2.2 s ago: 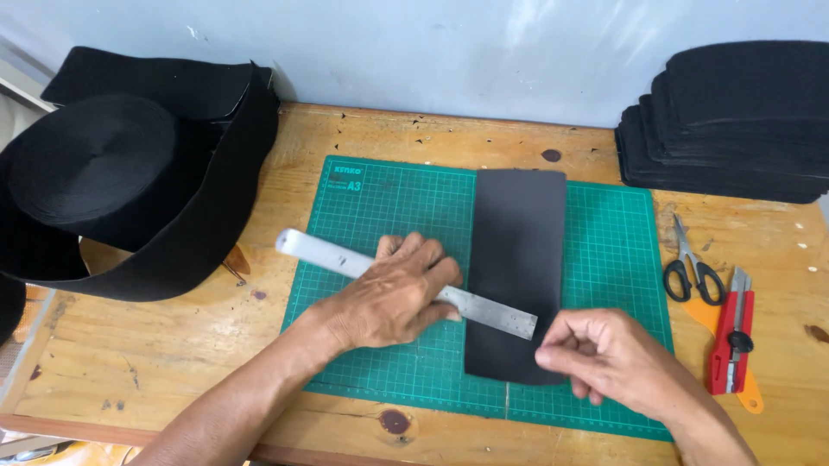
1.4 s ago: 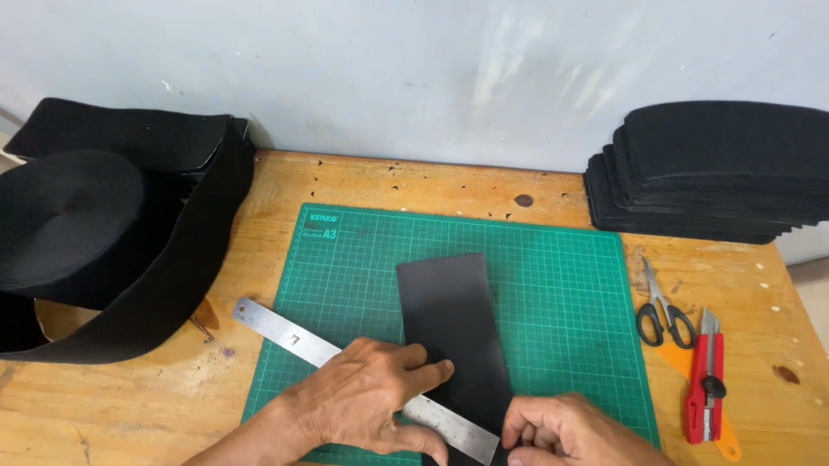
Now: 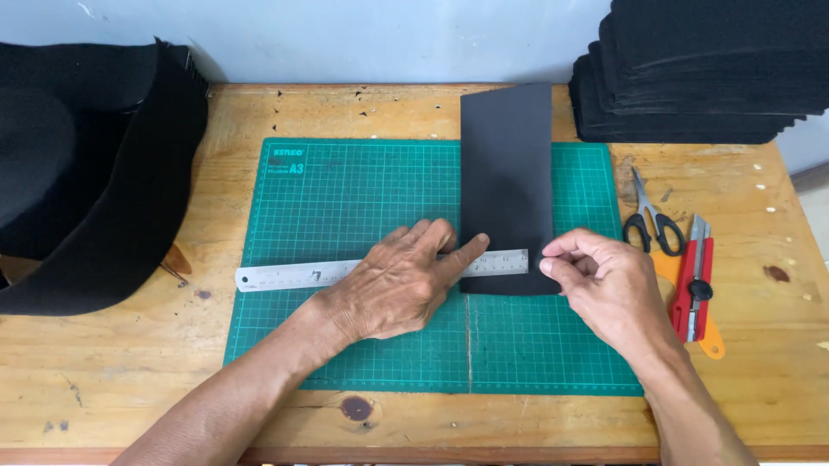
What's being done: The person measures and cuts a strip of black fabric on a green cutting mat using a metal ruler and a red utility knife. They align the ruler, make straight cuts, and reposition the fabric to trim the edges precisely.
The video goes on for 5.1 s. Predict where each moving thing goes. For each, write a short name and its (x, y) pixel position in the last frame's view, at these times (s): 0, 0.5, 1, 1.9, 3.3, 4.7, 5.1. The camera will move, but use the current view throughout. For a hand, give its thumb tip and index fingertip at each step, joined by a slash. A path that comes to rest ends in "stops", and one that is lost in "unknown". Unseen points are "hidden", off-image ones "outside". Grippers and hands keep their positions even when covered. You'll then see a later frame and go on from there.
black fabric strip: (508, 192) (496, 190) (499, 191) (491, 173) (482, 170) stops
left hand: (452, 275)/(485, 241) (429, 284)/(458, 261) (439, 277)/(465, 258) (428, 262)/(462, 232) (426, 267)/(458, 236) (429, 272)/(451, 264) (427, 272)/(446, 251)
right hand: (554, 267)/(547, 260) (539, 257)/(532, 245) (545, 271)/(530, 253) (534, 248)/(527, 225) (542, 242)/(524, 229) (529, 258)/(519, 242) (529, 258)/(520, 240)

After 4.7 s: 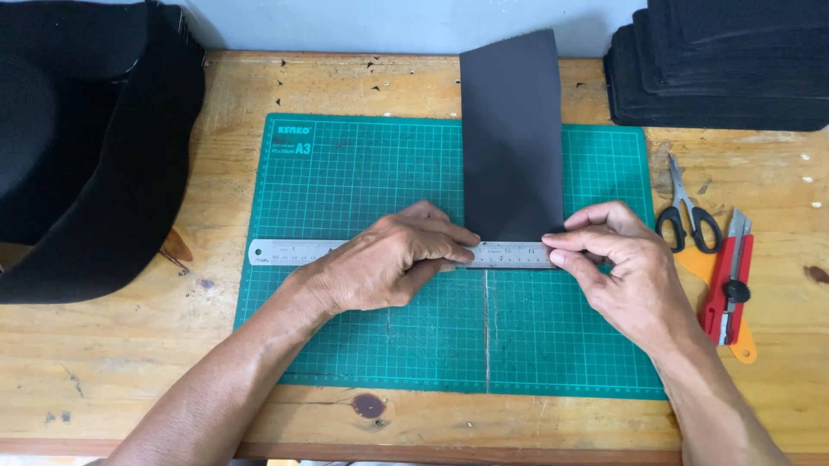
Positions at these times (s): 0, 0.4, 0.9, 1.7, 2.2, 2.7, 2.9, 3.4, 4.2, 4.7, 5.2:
left hand: (449, 266)/(473, 258) (446, 266)/(468, 243) (447, 265)/(472, 241) (446, 265)/(473, 243) (447, 265)/(472, 245) (448, 266)/(473, 244) (448, 265)/(473, 245) (448, 266)/(473, 244) (484, 256)/(513, 253) (494, 258)/(525, 269) (498, 259)/(531, 264)
right hand: (556, 252)/(546, 235) (555, 252)/(547, 233) (555, 254)/(547, 234) (554, 255)/(546, 236) (554, 254)/(548, 236) (555, 255)/(549, 239) (555, 255)/(548, 241) (555, 255)/(548, 241) (554, 254)/(548, 244) (571, 249)/(556, 236) (715, 275)/(752, 234)

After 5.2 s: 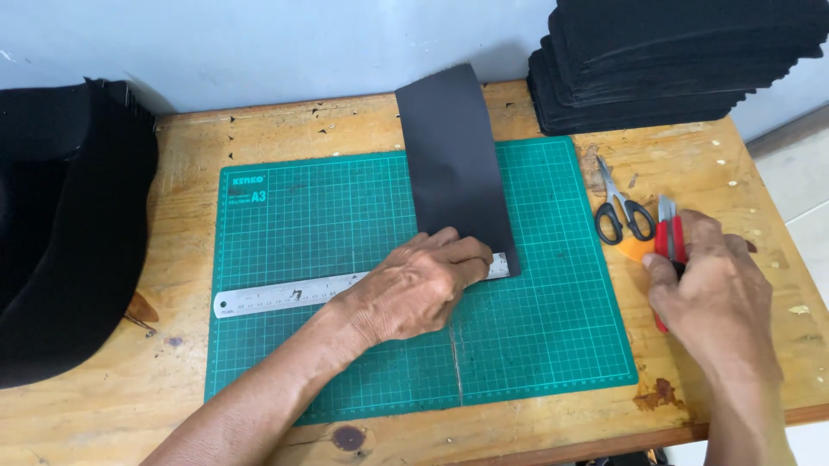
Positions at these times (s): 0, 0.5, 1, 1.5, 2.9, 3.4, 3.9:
red utility knife: (668, 261) (591, 331) (560, 330) (550, 333) (538, 341) (548, 352) (543, 337)
left hand: (454, 275)/(484, 274) (460, 279)/(500, 273) stops
right hand: (655, 260)/(679, 217) (570, 333)/(573, 256) (540, 323)/(542, 270) (533, 324)/(528, 271) (525, 330)/(518, 271) (528, 340)/(529, 282) (523, 323)/(523, 272)

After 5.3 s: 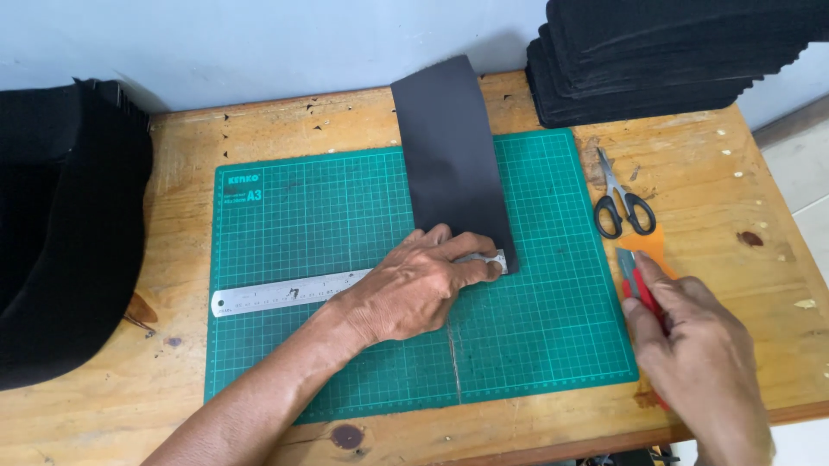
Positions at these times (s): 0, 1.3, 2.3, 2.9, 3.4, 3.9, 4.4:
metal ruler: (359, 283) (361, 286) (325, 264) (327, 258) (328, 259) (330, 253) (332, 253)
black fabric strip: (453, 172) (457, 179) (484, 345) (480, 344) (477, 338) stops
left hand: (459, 275)/(498, 271) (468, 279)/(467, 262) (427, 242)/(438, 217) (421, 223)/(426, 208) (375, 258)/(388, 237) (373, 246)/(392, 229) (370, 244)/(393, 227)
right hand: (634, 305)/(638, 256) (530, 269)/(502, 266) (541, 326)/(536, 309) (467, 218)/(459, 210) (478, 213)/(467, 199) stops

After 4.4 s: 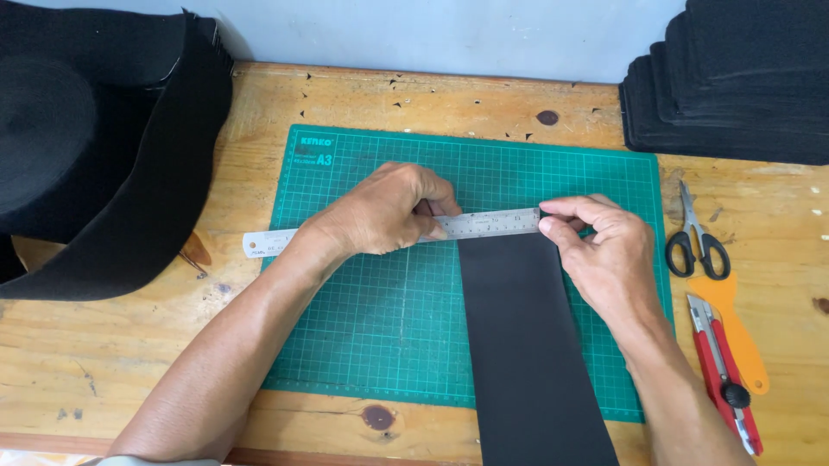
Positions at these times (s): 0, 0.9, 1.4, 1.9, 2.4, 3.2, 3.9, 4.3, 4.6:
black fabric strip: (526, 342) (525, 343) (526, 340) (526, 340) (525, 334) (523, 325) stops

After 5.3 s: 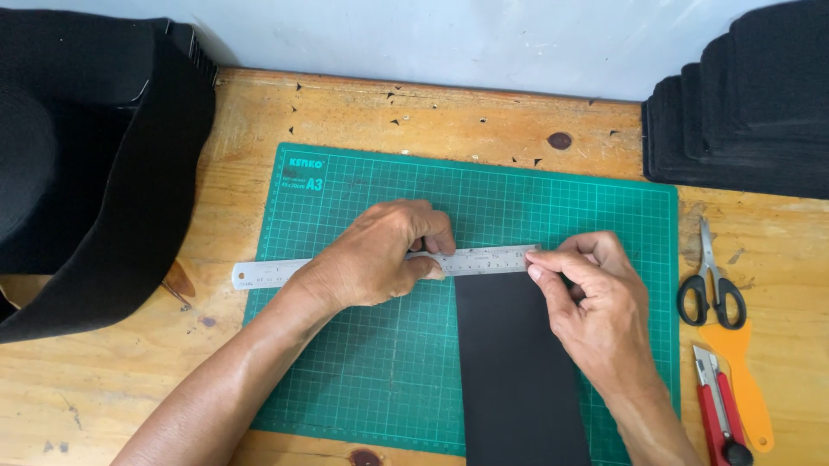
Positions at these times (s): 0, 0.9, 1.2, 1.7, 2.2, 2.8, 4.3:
left hand: (437, 271)/(446, 259) (487, 279)/(519, 262) (484, 277)/(516, 263) (482, 291)/(511, 270) (469, 301)/(494, 267) (452, 279)/(478, 261) (435, 271)/(467, 252)
right hand: (532, 265)/(526, 255) (610, 276)/(594, 267) (709, 389)/(721, 376) (651, 383)/(669, 352) (581, 383)/(576, 347) (572, 277)/(559, 250) (551, 264)/(538, 246)

